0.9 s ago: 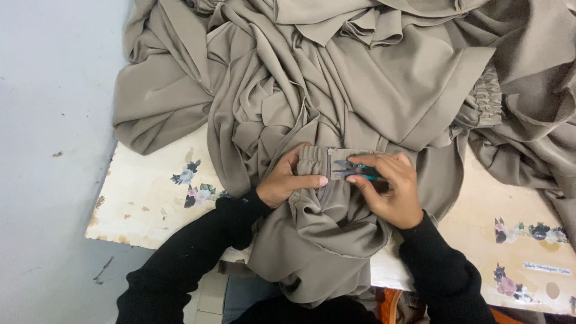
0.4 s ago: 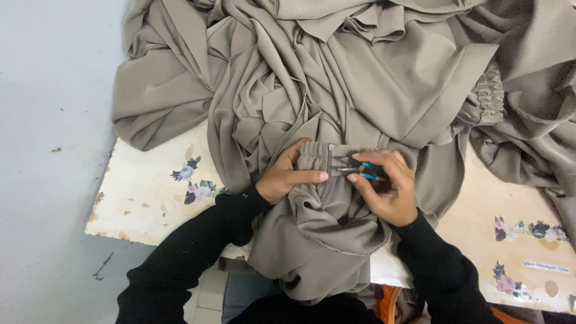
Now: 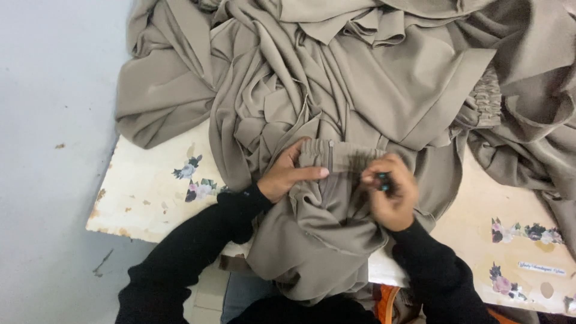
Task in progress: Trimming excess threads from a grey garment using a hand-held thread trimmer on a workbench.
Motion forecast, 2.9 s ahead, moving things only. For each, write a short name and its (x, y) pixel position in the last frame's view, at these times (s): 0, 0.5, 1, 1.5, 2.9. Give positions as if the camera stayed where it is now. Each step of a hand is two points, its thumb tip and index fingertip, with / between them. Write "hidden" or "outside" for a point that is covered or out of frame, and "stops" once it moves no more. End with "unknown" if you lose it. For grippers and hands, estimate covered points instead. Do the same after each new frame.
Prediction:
teal thread trimmer: (382, 180) (359, 173) (361, 167) (363, 167) (373, 167)
right hand: (364, 169)/(362, 173) (349, 172)/(355, 165) (349, 165)/(355, 158) (351, 164)/(358, 159) (355, 163)/(364, 161)

